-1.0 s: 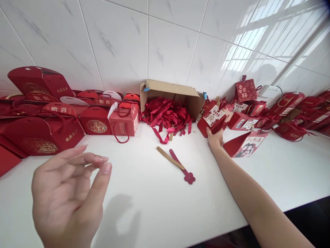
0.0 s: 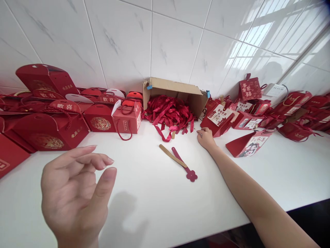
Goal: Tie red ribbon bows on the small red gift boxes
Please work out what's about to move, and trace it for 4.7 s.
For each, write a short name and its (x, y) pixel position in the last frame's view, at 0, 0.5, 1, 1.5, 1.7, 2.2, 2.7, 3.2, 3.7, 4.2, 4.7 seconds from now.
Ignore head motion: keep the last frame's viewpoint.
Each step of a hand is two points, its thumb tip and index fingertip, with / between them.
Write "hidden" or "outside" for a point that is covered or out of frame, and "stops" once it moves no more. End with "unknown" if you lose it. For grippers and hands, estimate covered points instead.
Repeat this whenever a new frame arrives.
small gold stud fastener: hidden hidden (194, 125) (172, 124) (152, 148) (151, 167) (154, 168) (153, 168) (152, 169) (153, 162) (153, 165)
left hand: (116, 170)/(90, 148) (119, 166)/(100, 148) (126, 163)/(109, 145) (132, 162)/(131, 155) (140, 167)/(144, 157) (142, 170)/(147, 169) (144, 170)/(150, 171) (143, 172)/(149, 173) (142, 172)/(148, 173) (147, 175)/(145, 164) (144, 172)/(151, 170)
right hand: (196, 133)/(197, 129) (193, 129)/(194, 125) (190, 128)/(191, 125) (176, 125)/(173, 125) (160, 147)/(153, 150) (155, 167)/(149, 170) (155, 172)/(153, 171) (156, 167)/(148, 170) (160, 166)/(145, 170) (160, 160)/(147, 162) (158, 164)/(144, 165)

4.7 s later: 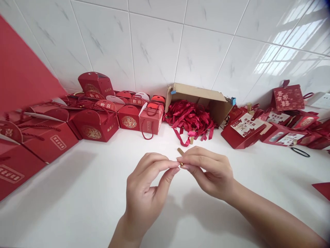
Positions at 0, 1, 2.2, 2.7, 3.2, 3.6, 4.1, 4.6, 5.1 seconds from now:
small gold stud fastener: (181, 165) (212, 136) hidden hidden hidden hidden hidden hidden hidden
plain-backed red triangular gift box: (23, 72) (23, 72) (23, 72) (152, 136) (177, 156) (176, 161) (172, 159) (168, 156) (160, 154)
left hand: (171, 169)/(180, 169) (160, 158)/(157, 148) (122, 140)/(104, 139) (138, 129)/(126, 110) (153, 153)/(151, 144) (159, 157)/(158, 149) (159, 158)/(159, 156) (152, 152)/(152, 151) (149, 146)/(147, 146)
right hand: (186, 164)/(175, 163) (212, 137)/(211, 138) (208, 136)/(209, 134) (210, 134)/(212, 132) (211, 132)/(212, 131) (198, 155)/(188, 129) (182, 156)/(182, 154) (203, 131)/(190, 137) (206, 136)/(206, 134)

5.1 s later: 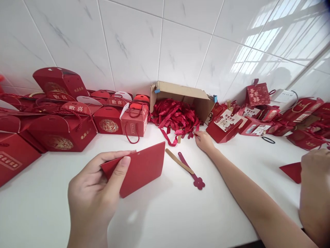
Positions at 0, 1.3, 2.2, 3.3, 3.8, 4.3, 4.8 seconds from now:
plain-backed red triangular gift box: (139, 169) (131, 174) (130, 172) (130, 172) (125, 171) stops
tan leather strap: (179, 161) (179, 161) (167, 155) (173, 148) hidden (164, 233) outside
left hand: (130, 156)/(127, 155) (125, 155)/(121, 154) (122, 156)/(122, 154) (124, 154)/(120, 153) (132, 177)/(126, 157) (150, 222)/(160, 238) (114, 197)/(112, 181)
right hand: (192, 135)/(193, 132) (184, 147)/(178, 148) (168, 153)/(164, 155) (168, 148)/(163, 148) (181, 190)/(178, 199) (168, 238)/outside outside

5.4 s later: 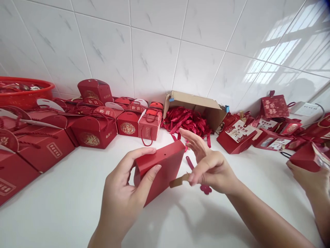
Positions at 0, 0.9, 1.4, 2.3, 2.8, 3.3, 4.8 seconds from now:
small gold stud fastener: hidden hidden hidden (184, 163) (190, 158) hidden hidden
plain-backed red triangular gift box: (160, 170) (162, 178) (166, 180) (182, 171) (186, 171) (173, 179) (178, 172)
tan leather strap: (180, 180) (172, 181) (172, 180) (180, 169) (153, 178) (155, 216) (166, 211)
left hand: (156, 165)/(151, 153) (159, 160)/(154, 157) (163, 162)/(164, 166) (174, 169)/(166, 150) (145, 185)/(141, 185) unknown
right hand: (189, 184)/(192, 182) (173, 173)/(173, 171) (172, 171)/(172, 167) (182, 164)/(194, 161) (187, 162)/(198, 159) (180, 202)/(185, 196) (186, 192)/(195, 194)

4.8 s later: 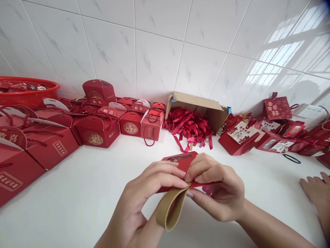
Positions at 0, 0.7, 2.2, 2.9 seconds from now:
plain-backed red triangular gift box: (181, 171) (183, 172) (207, 152) (276, 153)
tan leather strap: (171, 208) (168, 187) (217, 124) (295, 140)
left hand: (176, 198)/(190, 191) (174, 181)/(169, 169) (178, 161)/(162, 143) (181, 159)/(163, 144)
right hand: (190, 190)/(199, 192) (185, 184)/(201, 187) (221, 135)/(220, 133) (309, 121)/(312, 117)

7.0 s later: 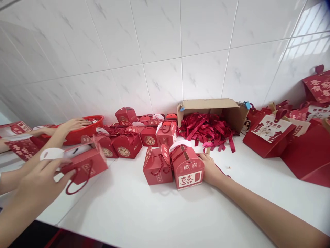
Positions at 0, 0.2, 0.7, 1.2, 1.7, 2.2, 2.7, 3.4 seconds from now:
small red box with double-happiness panel: (187, 167) (187, 168) (189, 165) (216, 147) stops
small red box with cord handles: (157, 167) (157, 167) (161, 165) (191, 147) stops
small red box with white-lined flap and cord loop: (85, 165) (129, 178) (135, 172) (170, 152) (171, 151) (171, 151) (170, 158) (186, 188)
small red box with round gold emblem: (127, 145) (127, 145) (127, 145) (127, 145) (130, 145) (151, 151) (145, 151) (145, 151)
left hand: (78, 167)/(74, 163) (107, 191)/(108, 168) (132, 166)/(129, 156) (171, 156)/(166, 143) (135, 147)/(127, 141) (164, 157)/(161, 137) (164, 164)/(172, 168) (181, 221)/(193, 229)
right hand: (194, 168)/(190, 159) (194, 168)/(190, 159) (201, 151)/(196, 154) (221, 139)/(221, 139) (224, 145)/(222, 143) (227, 145)/(227, 141) (233, 141)/(231, 125) (201, 190)/(196, 201)

